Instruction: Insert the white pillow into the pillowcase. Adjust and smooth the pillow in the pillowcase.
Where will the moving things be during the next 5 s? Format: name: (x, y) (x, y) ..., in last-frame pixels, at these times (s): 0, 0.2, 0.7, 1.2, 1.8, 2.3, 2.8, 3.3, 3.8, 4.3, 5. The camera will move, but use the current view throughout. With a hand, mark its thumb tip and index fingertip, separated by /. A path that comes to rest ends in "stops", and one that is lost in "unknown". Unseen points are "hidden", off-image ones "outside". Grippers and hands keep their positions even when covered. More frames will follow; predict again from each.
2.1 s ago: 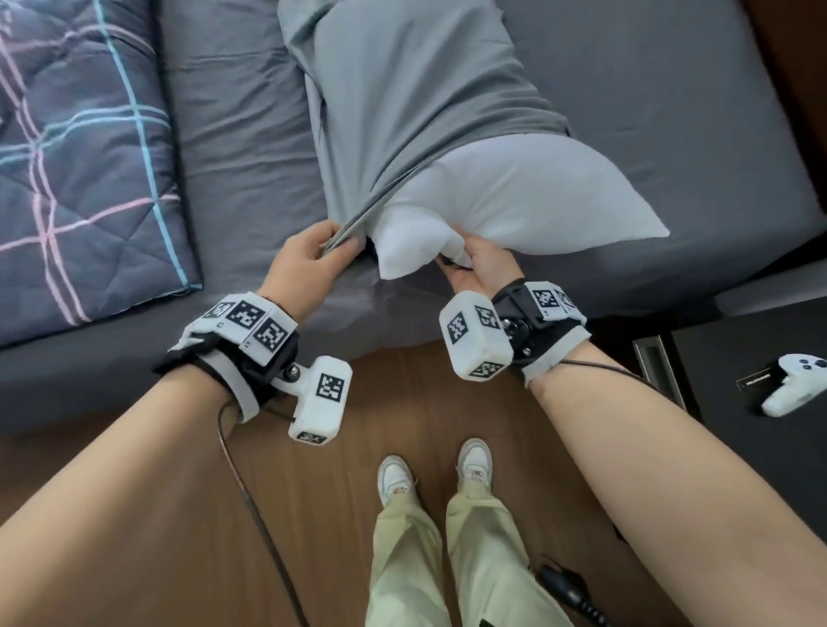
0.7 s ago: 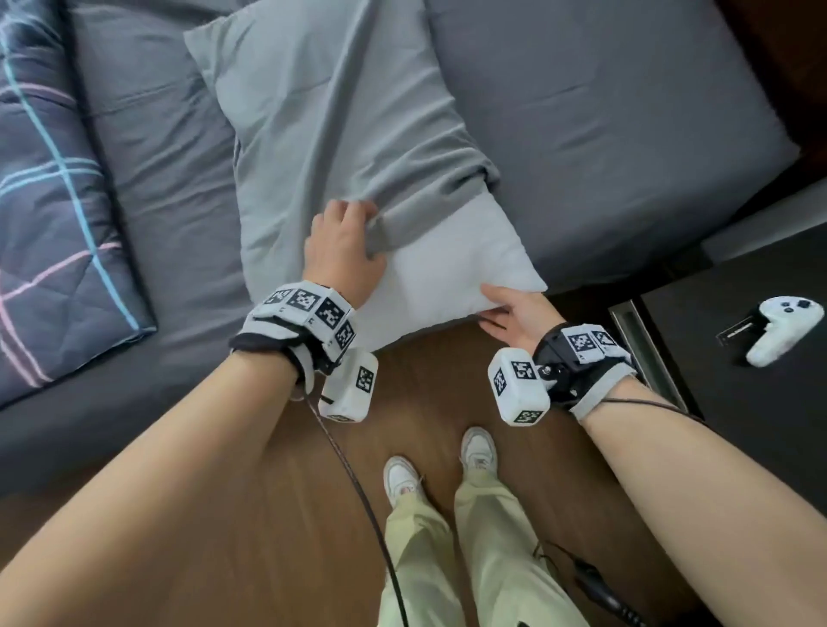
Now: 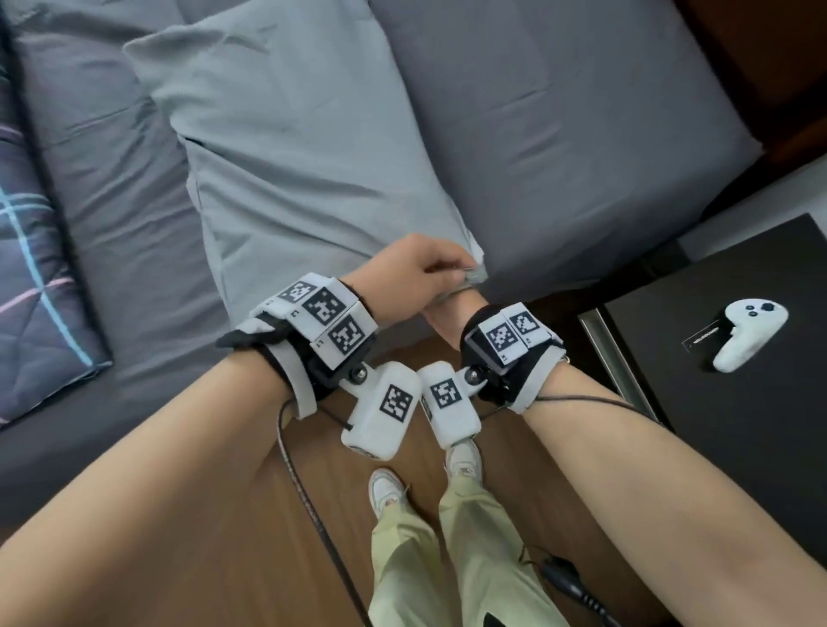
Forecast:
white pillow: (476, 255) (451, 278) (479, 284) (440, 326) (322, 379) hidden hidden hidden hidden hidden hidden
gray pillowcase: (308, 153) (308, 153) (312, 176) (309, 193) (299, 211) (257, 220) (289, 250) (311, 265) (300, 269) (290, 287) (293, 289)
left hand: (457, 271)/(473, 270) (439, 265)/(458, 264) (447, 295)/(462, 293) (401, 327)/(401, 307) (239, 361)/(244, 344) (230, 418)/(234, 427) (268, 401)/(239, 400) (354, 347)/(368, 326) (322, 364)/(346, 339) (316, 348)/(352, 338) (288, 423)/(289, 426)
right hand: (414, 287)/(408, 276) (417, 296)/(413, 275) (474, 279)/(508, 246) (477, 290)/(490, 309) (454, 332)/(437, 322) (365, 293)/(345, 268) (454, 331)/(444, 334) (477, 362)/(482, 366) (460, 398)/(468, 401) (466, 429)/(443, 406) (438, 415)/(440, 374)

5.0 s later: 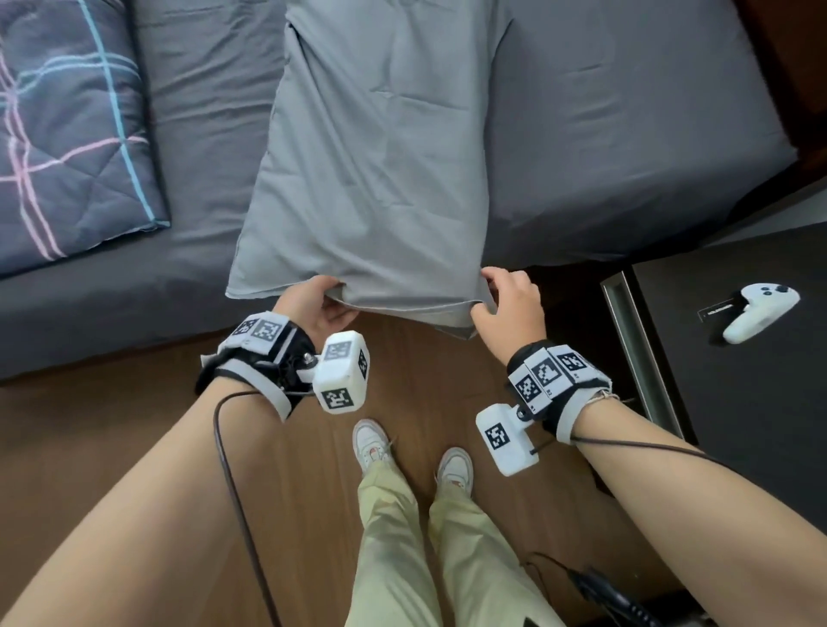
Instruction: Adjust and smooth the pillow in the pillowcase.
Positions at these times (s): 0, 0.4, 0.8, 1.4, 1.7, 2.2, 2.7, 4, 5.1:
gray pillowcase: (377, 149) (354, 142) (322, 146) (345, 144) (299, 108) (317, 144) (331, 148) (323, 149) (306, 153)
left hand: (342, 279)/(344, 280) (232, 265)/(233, 269) (205, 325)/(209, 329) (256, 257)/(261, 279) (216, 254)/(209, 277) (220, 294)/(229, 311) (221, 220)/(227, 230) (199, 197)/(197, 200) (203, 263)/(194, 286)
right hand: (478, 300)/(484, 268) (377, 315)/(389, 229) (381, 273)/(383, 200) (362, 287)/(370, 212) (344, 209)/(340, 195) (309, 279)/(337, 241) (372, 230)/(417, 253) (385, 201)/(385, 224) (364, 195)/(398, 212)

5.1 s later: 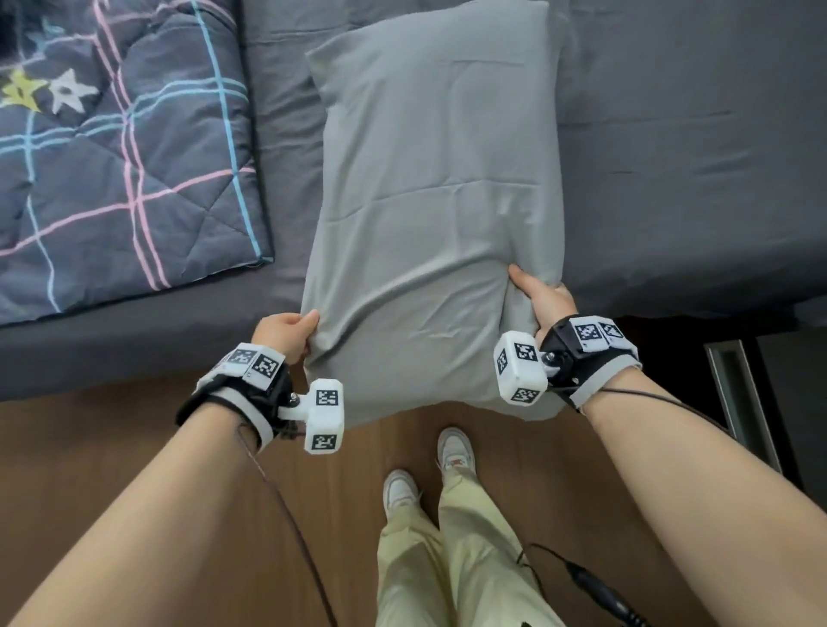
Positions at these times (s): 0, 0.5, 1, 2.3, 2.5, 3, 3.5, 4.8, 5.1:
gray pillowcase: (439, 209) (445, 220) (457, 237) (455, 216) (470, 178) (485, 171) (483, 174) (491, 206) (490, 211)
left hand: (316, 312)/(310, 339) (337, 306)/(327, 325) (338, 298)/(337, 319) (378, 171)/(378, 180) (386, 130)/(390, 137) (411, 129)/(398, 176) (371, 177)/(362, 190) (370, 222)/(360, 242) (377, 264)/(373, 280)
right hand: (503, 263)/(523, 274) (562, 311)/(544, 338) (599, 363)/(592, 404) (510, 185)/(512, 200) (541, 139)/(544, 145) (561, 117)/(560, 154) (603, 189)/(603, 225) (622, 261)/(619, 287) (592, 311)/(596, 312)

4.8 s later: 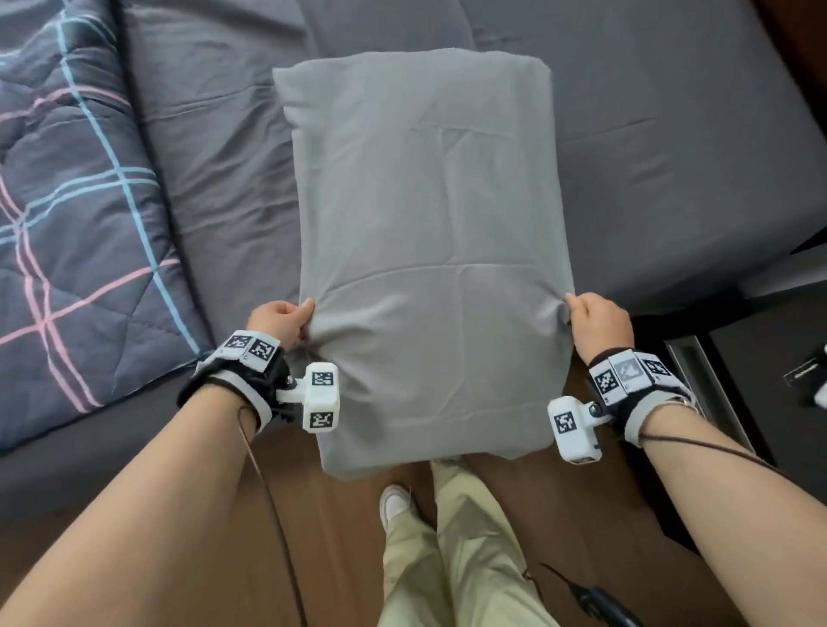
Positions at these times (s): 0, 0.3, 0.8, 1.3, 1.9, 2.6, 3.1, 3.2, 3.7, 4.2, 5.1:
gray pillowcase: (433, 261) (432, 264) (434, 272) (440, 283) (468, 272) outside outside outside outside outside (678, 65)
left hand: (311, 296)/(304, 321) (327, 341)/(326, 354) (313, 387)/(309, 409) (337, 377)/(335, 383) (418, 357)/(408, 324) outside outside outside (616, 74)/(573, 133) (654, 116)/(618, 89) (606, 227)/(596, 229)
right hand: (570, 294)/(573, 318) (552, 348)/(557, 344) (570, 381)/(572, 390) (529, 369)/(546, 362) (545, 350)/(557, 327) outside outside outside/(763, 2) (769, 87)/(734, 123) (782, 123)/(790, 98) (740, 208)/(739, 212)

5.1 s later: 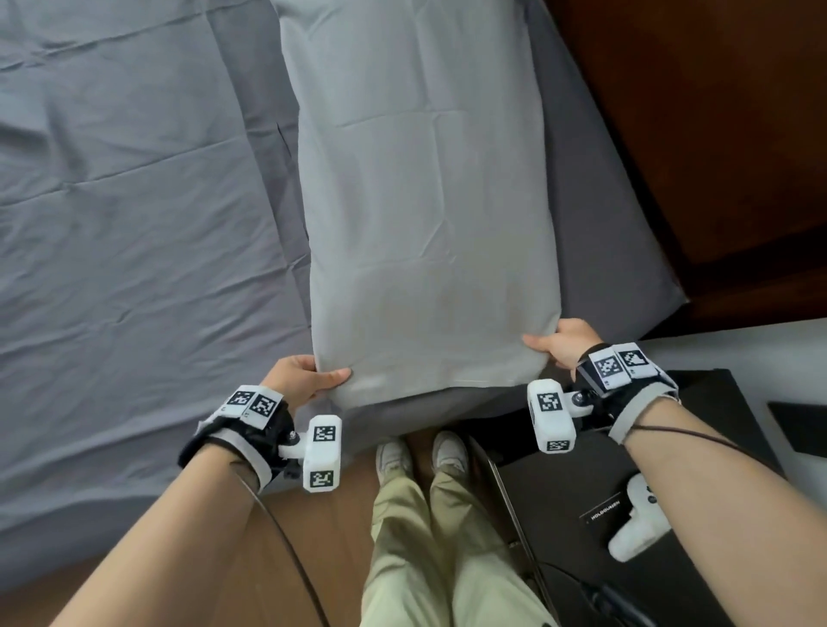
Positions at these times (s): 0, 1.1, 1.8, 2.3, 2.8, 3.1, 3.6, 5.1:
gray pillowcase: (429, 181) (415, 125) (420, 124) (425, 153) (414, 144) (443, 127) (508, 137) (520, 126)
left hand: (352, 375)/(348, 374) (305, 240)/(341, 283) (323, 256)/(338, 267) (329, 298)/(327, 280) (365, 253)/(378, 276) (400, 250)/(404, 264) (511, 289)/(508, 302) (427, 138)/(445, 171)
right hand: (520, 336)/(525, 337) (543, 215)/(507, 268) (540, 245)/(522, 238) (516, 269)/(539, 281) (497, 250)/(489, 278) (557, 219)/(549, 246) (665, 229)/(659, 244) (650, 233)/(610, 247)

